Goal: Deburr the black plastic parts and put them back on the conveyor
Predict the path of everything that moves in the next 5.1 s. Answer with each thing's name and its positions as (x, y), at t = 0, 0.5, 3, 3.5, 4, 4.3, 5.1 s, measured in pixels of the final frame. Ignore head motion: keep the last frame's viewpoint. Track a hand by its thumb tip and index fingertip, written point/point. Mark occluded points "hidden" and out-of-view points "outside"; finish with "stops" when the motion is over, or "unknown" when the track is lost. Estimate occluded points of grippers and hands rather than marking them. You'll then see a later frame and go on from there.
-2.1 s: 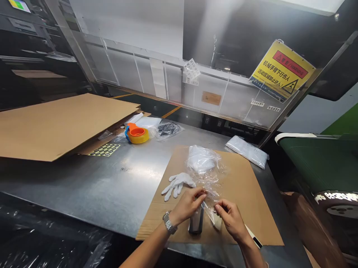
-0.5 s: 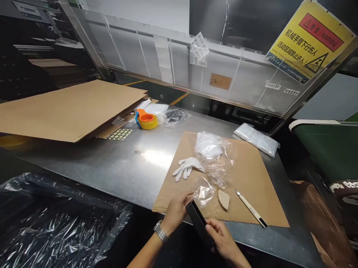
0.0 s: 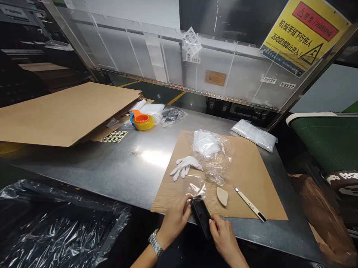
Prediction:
black plastic housing: (201, 217) (202, 203) hidden hidden hidden hidden hidden
small clear plastic bag: (196, 189) (202, 198) hidden hidden hidden hidden hidden
black plastic housing: hidden hidden outside outside (231, 188) (189, 210) (190, 237)
beige wedge-shaped sanding block: (222, 196) (222, 196) (222, 196) (222, 196) (222, 196) (221, 195) (198, 235)
left hand: (189, 204)/(193, 199) (198, 216)/(204, 215) unknown
right hand: (210, 219)/(209, 229) (212, 210)/(209, 204) unknown

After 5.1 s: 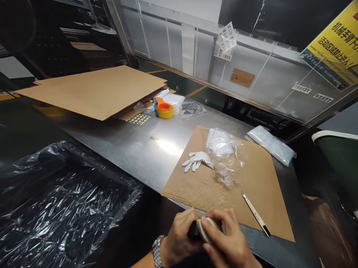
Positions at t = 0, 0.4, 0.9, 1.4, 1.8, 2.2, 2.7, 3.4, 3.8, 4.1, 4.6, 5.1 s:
black plastic housing: (196, 231) (200, 241) (199, 229) (196, 227) (198, 226) (193, 229) (203, 241) (203, 220) (197, 217) (205, 231) (207, 246) (205, 250)
beige wedge-shaped sanding block: (205, 231) (213, 237) (226, 223) (222, 220) (199, 247) (201, 248) (211, 222) (197, 245) (218, 230) (233, 200) (235, 203) (235, 203)
left hand: (208, 234)/(203, 230) (214, 245)/(208, 239) (207, 241)/(201, 229) (198, 208)/(205, 207) (200, 203)/(207, 208) (198, 198)/(209, 206) (203, 211)/(217, 215) (199, 200)/(212, 218) (197, 199)/(208, 212) (211, 250)/(218, 243) (212, 255)/(217, 257) (210, 260)/(213, 261)
right hand: (211, 244)/(202, 221) (218, 250)/(209, 226) (229, 231)/(223, 214) (223, 227)/(222, 205) (201, 250)/(198, 231) (204, 260)/(196, 238) (216, 230)/(208, 212) (193, 255)/(188, 239) (222, 241)/(216, 231) (232, 205)/(232, 195) (224, 250)/(214, 235) (223, 258)/(220, 251)

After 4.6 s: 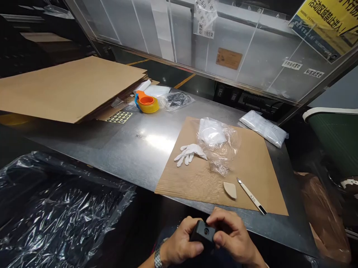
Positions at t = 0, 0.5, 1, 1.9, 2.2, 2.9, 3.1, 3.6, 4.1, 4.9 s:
black plastic housing: (203, 235) (202, 238) (203, 237) (209, 218) (205, 209) (196, 215) (196, 215) (187, 198) (183, 198) (179, 198)
cream utility knife: (252, 197) (252, 197) (252, 197) (252, 197) (252, 197) (246, 190) (246, 188) (205, 239) (198, 248) (195, 242)
left hand: (206, 246)/(213, 245) (204, 250)/(210, 248) (203, 251)/(209, 251) (206, 221)/(211, 211) (209, 217)/(209, 194) (193, 192)/(212, 202) (193, 192)/(211, 201) (179, 181)/(197, 182) (172, 181)/(193, 181) (167, 188)/(182, 179)
right hand: (217, 240)/(207, 226) (216, 248)/(213, 240) (215, 248)/(210, 236) (215, 217)/(220, 222) (214, 199)/(214, 205) (244, 186)/(246, 189) (247, 187)/(247, 192) (203, 237)/(204, 256) (193, 238)/(194, 261) (189, 234)/(194, 260)

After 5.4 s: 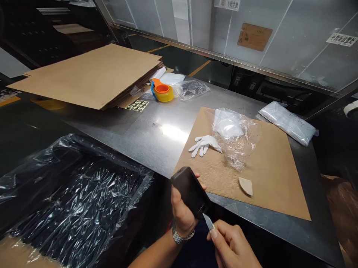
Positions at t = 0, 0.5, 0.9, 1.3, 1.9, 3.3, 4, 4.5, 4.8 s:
black plastic housing: (191, 193) (180, 198) (179, 199) (183, 200) (191, 192) (199, 195) (202, 196) (201, 191) (210, 202)
cream utility knife: (214, 234) (210, 234) (209, 236) (211, 235) (225, 220) (227, 224) (224, 224) (245, 235) (263, 187)
left hand: (172, 189)/(186, 172) (158, 206)/(167, 177) (159, 210)/(165, 181) (164, 205)/(169, 182) (175, 179)/(195, 177) (190, 176)/(207, 179) (194, 178)/(206, 178) (194, 174)/(211, 179) (208, 181)/(222, 192)
right hand: (210, 230)/(209, 247) (218, 231)/(211, 222) (216, 231)/(210, 222) (218, 234)/(211, 223) (229, 225)/(223, 214) (230, 227)/(224, 216) (226, 225)/(225, 228) (237, 208)/(230, 219) (261, 185)/(260, 179)

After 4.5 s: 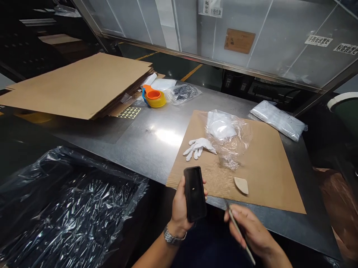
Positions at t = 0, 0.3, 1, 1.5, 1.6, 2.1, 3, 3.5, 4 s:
black plastic housing: (195, 194) (204, 204) (211, 227) (209, 216) (208, 215) (214, 218) (227, 215) stops
cream utility knife: (240, 234) (257, 184) (261, 191) stops
left hand: (187, 178)/(204, 181) (202, 183)/(216, 193) (213, 196)/(227, 214) (202, 192)/(218, 202) (202, 193)/(216, 200) (217, 203)/(220, 193) (222, 228)/(224, 208) (222, 234)/(223, 210) (222, 233)/(227, 210)
right hand: (231, 207)/(225, 219) (255, 183)/(254, 177) (215, 212)/(207, 207) (213, 233)/(219, 191) (211, 232)/(213, 199) (227, 201)/(221, 187) (230, 196)/(228, 189) (230, 200)/(231, 187) (229, 201)/(231, 187)

